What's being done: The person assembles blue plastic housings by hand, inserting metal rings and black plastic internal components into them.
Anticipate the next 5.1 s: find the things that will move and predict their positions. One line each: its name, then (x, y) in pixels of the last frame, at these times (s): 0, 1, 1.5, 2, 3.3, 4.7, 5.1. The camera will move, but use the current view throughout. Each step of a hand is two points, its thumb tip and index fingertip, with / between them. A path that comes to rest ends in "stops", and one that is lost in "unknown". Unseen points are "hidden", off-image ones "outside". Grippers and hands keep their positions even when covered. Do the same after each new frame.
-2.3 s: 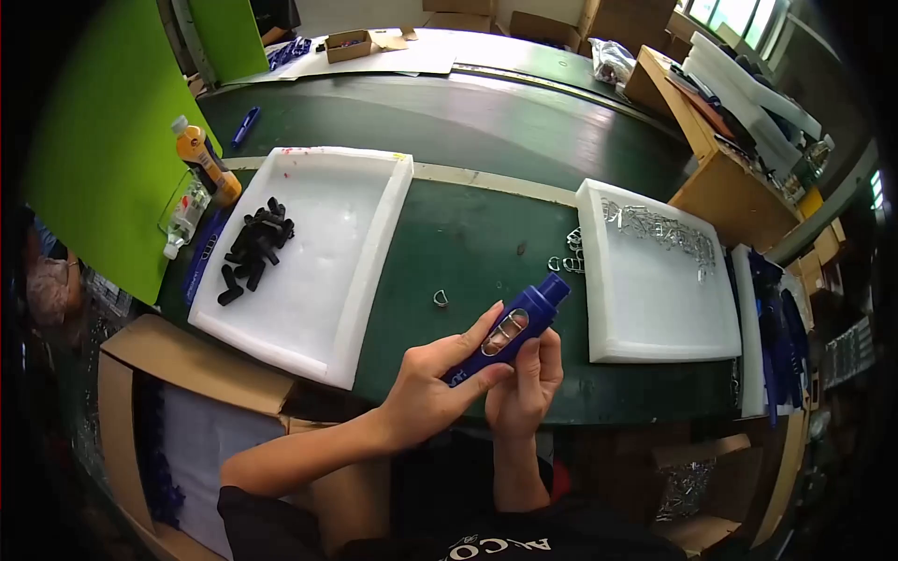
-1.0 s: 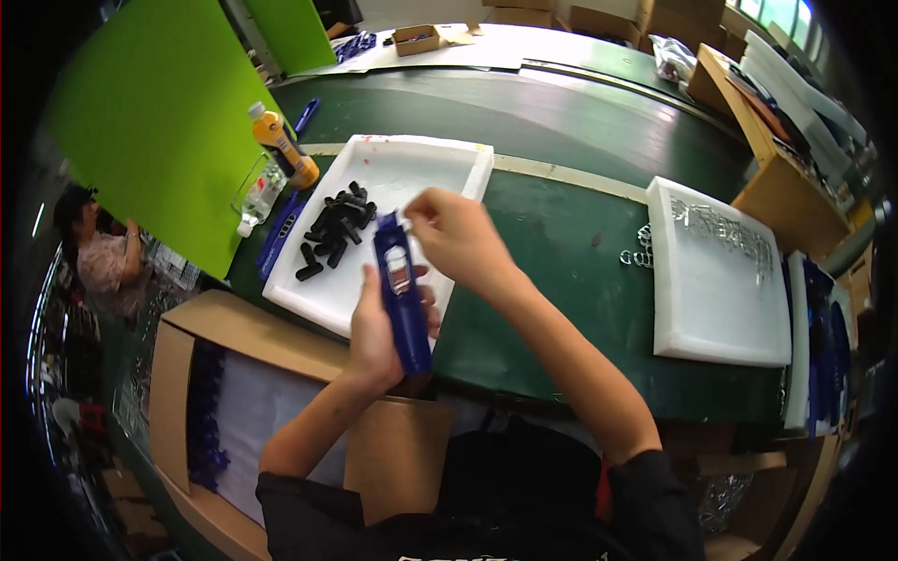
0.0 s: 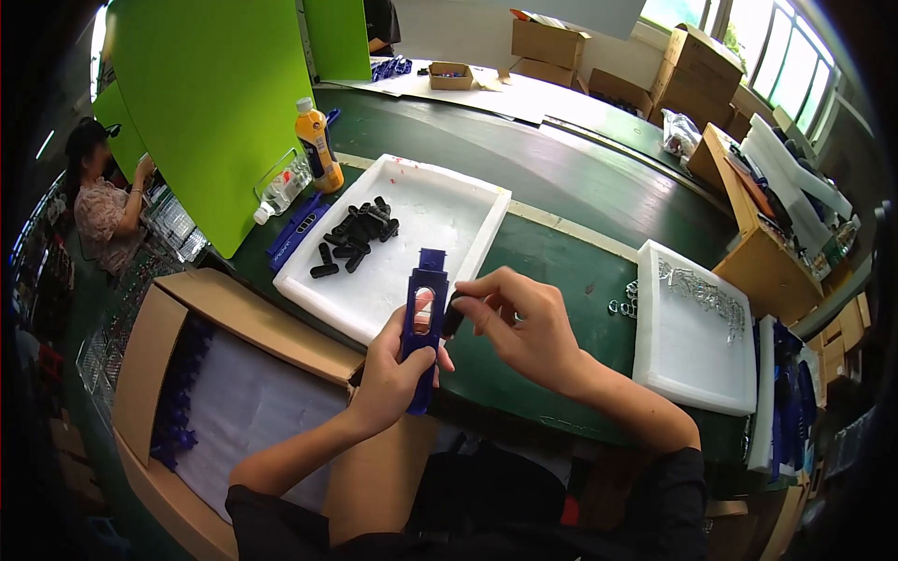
blue plastic housing: (422, 330) (490, 335) (507, 334) (519, 336) (528, 336) (585, 176) (610, 189)
black plastic insert: (453, 314) (492, 322) (511, 321) (526, 323) (536, 326) hidden hidden
left hand: (427, 347)/(429, 297) (488, 342)/(493, 324) (501, 348)/(497, 316) (509, 357)/(510, 315) (511, 362)/(514, 336) (525, 306)/(528, 296) (524, 305)/(531, 309)
right hand: (464, 305)/(471, 283) (497, 317)/(512, 264) (512, 325)/(534, 271) (521, 335)/(549, 273) (526, 340)/(548, 292) (591, 217)/(601, 214) (593, 216)/(608, 218)

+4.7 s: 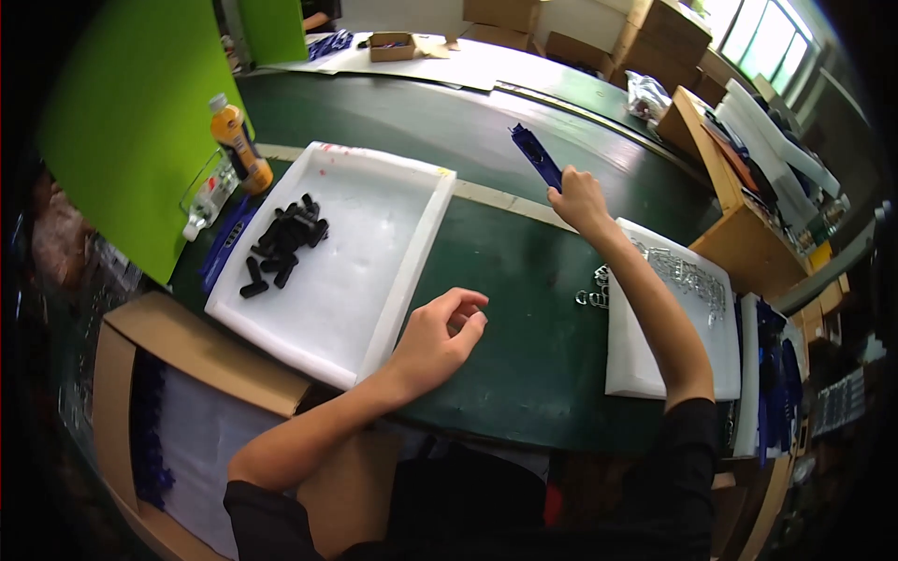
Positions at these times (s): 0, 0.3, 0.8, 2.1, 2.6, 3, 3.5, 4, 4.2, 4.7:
blue plastic housing: (540, 158) (567, 167) (421, 179) stops
pair of blue plastic housings: hidden hidden hidden hidden hidden (140, 436) (361, 251) (353, 262) stops
bunch of blue plastic housings: hidden hidden hidden hidden hidden hidden hidden hidden (152, 403) (150, 380)
left hand: (477, 312)/(480, 298) (475, 312)/(484, 314) (339, 340)/(336, 334) (134, 432)/(125, 432) (137, 437)/(130, 440) (147, 461)/(127, 451) (382, 260)/(366, 237) (198, 426)/(177, 423) (170, 419)/(135, 418) (166, 395)/(133, 389)
right hand: (549, 195)/(561, 191) (551, 191)/(569, 192) (617, 275)/(619, 257) (620, 315)/(622, 310) (618, 323)/(621, 316) (619, 338)/(621, 331) (615, 355)/(617, 349) (642, 349)/(642, 350) (632, 334)/(633, 336) (644, 334)/(644, 337)

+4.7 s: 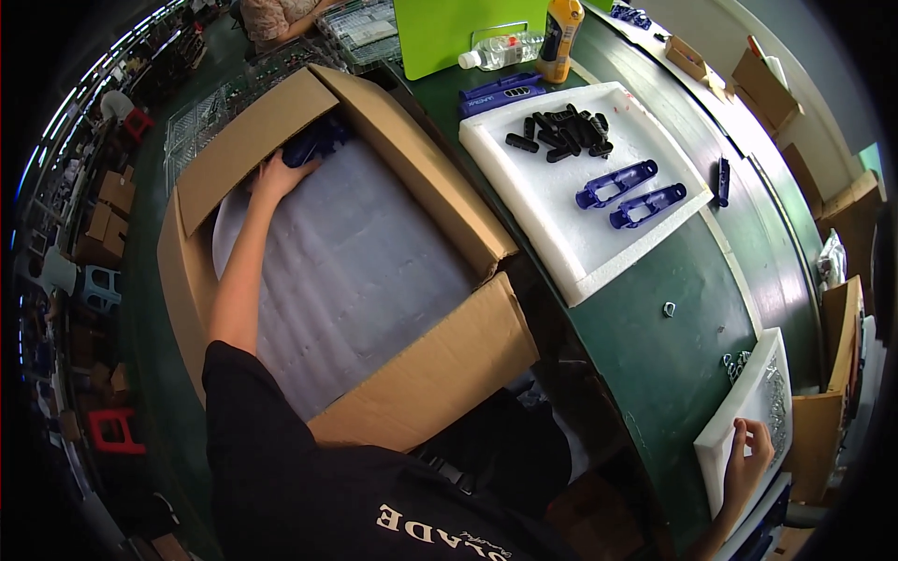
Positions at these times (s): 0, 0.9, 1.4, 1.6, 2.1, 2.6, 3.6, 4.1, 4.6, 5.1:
bunch of blue plastic housings: (309, 146) (287, 158) (275, 169) (281, 201) (568, 143) (620, 193) (606, 197) stops
blue plastic housing: hidden hidden hidden hidden hidden hidden hidden (314, 144) (634, 329) (686, 351)
blue plastic housing: hidden hidden hidden hidden hidden hidden hidden (317, 138) (633, 319) (678, 315)
left hand: (315, 167)/(281, 142) (284, 174)/(267, 156) (279, 174)/(270, 177) (279, 201)/(281, 207) (512, 188)/(499, 171) (613, 206)/(599, 179) (345, 133)/(326, 121) (320, 148)/(307, 153) (615, 313)/(584, 314) (715, 258)/(694, 292)
right hand: (743, 422)/(739, 425) (741, 424)/(739, 426) (737, 428)/(736, 430) (736, 427)/(734, 429) (737, 432)/(735, 432) (729, 451)/(727, 452) (733, 444)/(730, 446) (728, 443)/(727, 445) (681, 422)/(725, 392) (685, 398)/(720, 361)

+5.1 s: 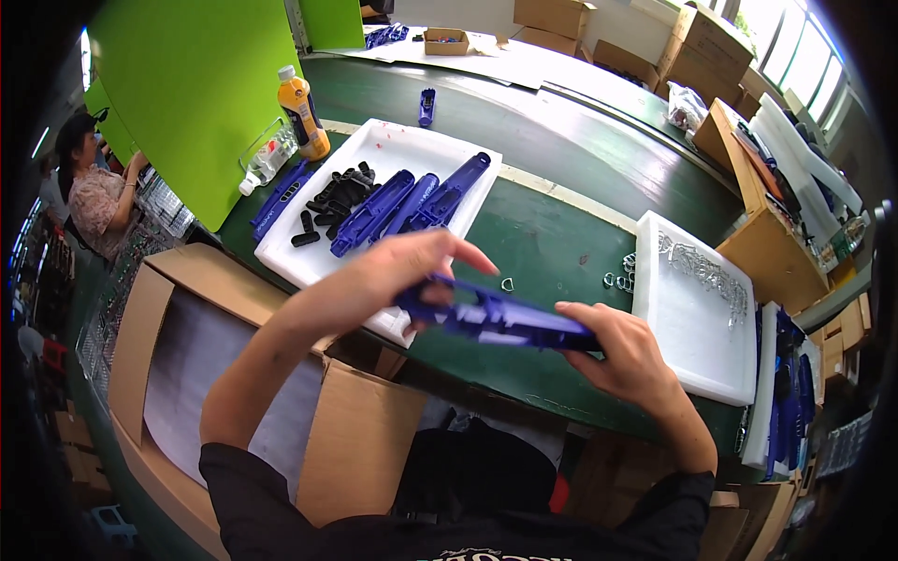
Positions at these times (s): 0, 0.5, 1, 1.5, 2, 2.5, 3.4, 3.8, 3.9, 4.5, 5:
blue plastic housing: (512, 325) (589, 295) (518, 269) (522, 303) (524, 308) (545, 316) (555, 338) (552, 337) (560, 332) (573, 327) (573, 335)
blue plastic housing: (470, 306) (412, 193) (405, 202) stops
silver metal ring insert: hidden hidden hidden (678, 252) (582, 326) (554, 311) hidden hidden hidden (576, 326) (574, 335)
left hand: (455, 241)/(478, 274) (393, 213)/(395, 191) (530, 279)/(539, 283) (529, 299)/(540, 311) (515, 339)/(537, 303) (540, 342)/(541, 341) (542, 352)/(552, 334) (546, 347)/(554, 335) (553, 342)/(561, 326) (554, 365)/(564, 300) (554, 370)/(565, 319)
right hand: (566, 353)/(569, 303) (591, 336)/(625, 305) (561, 349)/(574, 319) (682, 259)/(684, 248) (591, 311)/(601, 297) (557, 316)/(571, 310) (585, 326)/(551, 319) (584, 322)/(552, 315) (588, 319)/(560, 307) (606, 337)/(592, 317) (602, 347)/(588, 326)

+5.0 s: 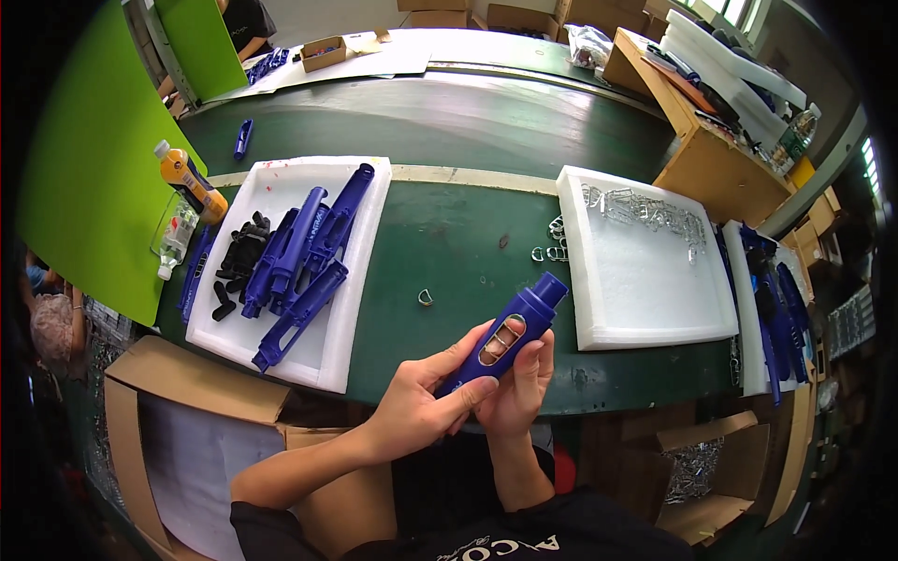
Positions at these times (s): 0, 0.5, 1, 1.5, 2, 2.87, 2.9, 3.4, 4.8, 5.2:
blue plastic housing: (501, 341) (491, 337) (484, 340) (497, 344) (486, 348) (431, 341) (433, 341) (466, 345) (481, 356) (462, 363)
silver metal ring insert: (502, 341) (515, 312) (491, 318) (480, 316) (484, 323) (427, 308) (429, 308) hidden hidden hidden
black plastic insert: hidden hidden hidden (293, 280) (478, 358) (452, 342) (449, 339) (476, 327) (488, 332) (460, 332)
left hand: (490, 385)/(490, 323) (374, 277)/(378, 250) (243, 276)/(250, 261) (298, 305)/(292, 283) (480, 384)/(481, 366) (434, 335)/(437, 315) (432, 336)/(435, 315) (464, 371)/(467, 330) (462, 362)/(471, 327) (457, 352)/(459, 313)
right hand: (538, 346)/(515, 327) (551, 316)/(532, 302) (540, 315)/(509, 291) (510, 310)/(481, 299) (512, 334)/(506, 288) (468, 343)/(471, 327) (465, 346)/(468, 326) (466, 332)/(493, 312) (482, 328)/(487, 325) (479, 329)/(478, 307)

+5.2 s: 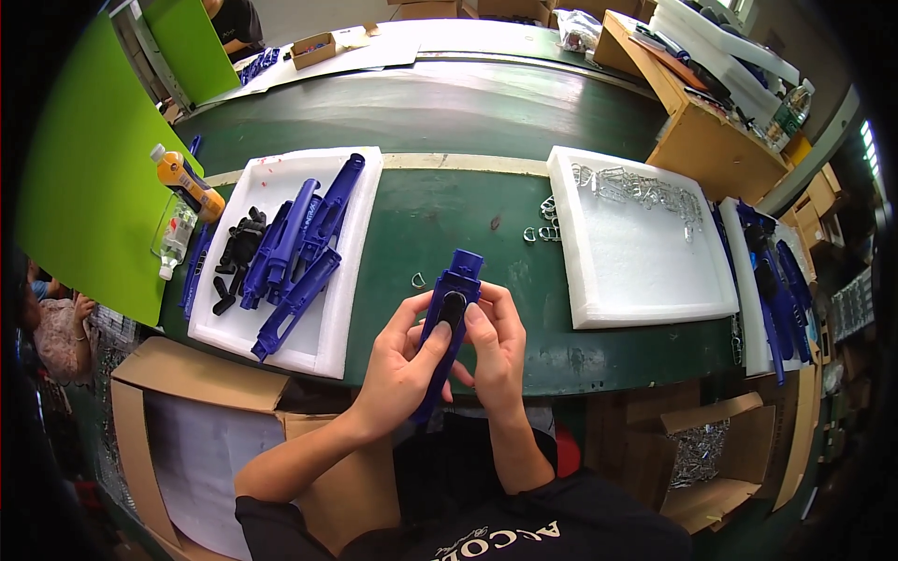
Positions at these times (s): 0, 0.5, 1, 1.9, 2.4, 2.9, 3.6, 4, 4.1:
blue plastic housing: (443, 334) (450, 323) (398, 288) (474, 114) (426, 109) stops
black plastic insert: (450, 311) (473, 307) (421, 269) hidden hidden hidden hidden hidden hidden
blue plastic housing: (334, 202) (334, 202) (334, 202) (334, 202) (338, 213) (404, 294) (427, 314) stops
silver metal ring insert: hidden hidden hidden hidden hidden hidden (605, 176) (438, 302) (439, 306)
left hand: (448, 331)/(450, 292) (454, 336)/(458, 284) (429, 309)/(424, 255) (465, 344)/(470, 335) (463, 339)/(469, 333) (431, 307)/(448, 306) (435, 320)/(441, 306) (438, 340)/(447, 306) (440, 338)/(450, 308)
right hand: (469, 307)/(468, 285) (467, 306)/(478, 293) (435, 345)/(453, 276) (487, 138)/(503, 129) (366, 193)/(340, 187) (445, 340)/(429, 286) (600, 185)/(595, 163) (466, 287)/(464, 275) (460, 292)/(457, 281)

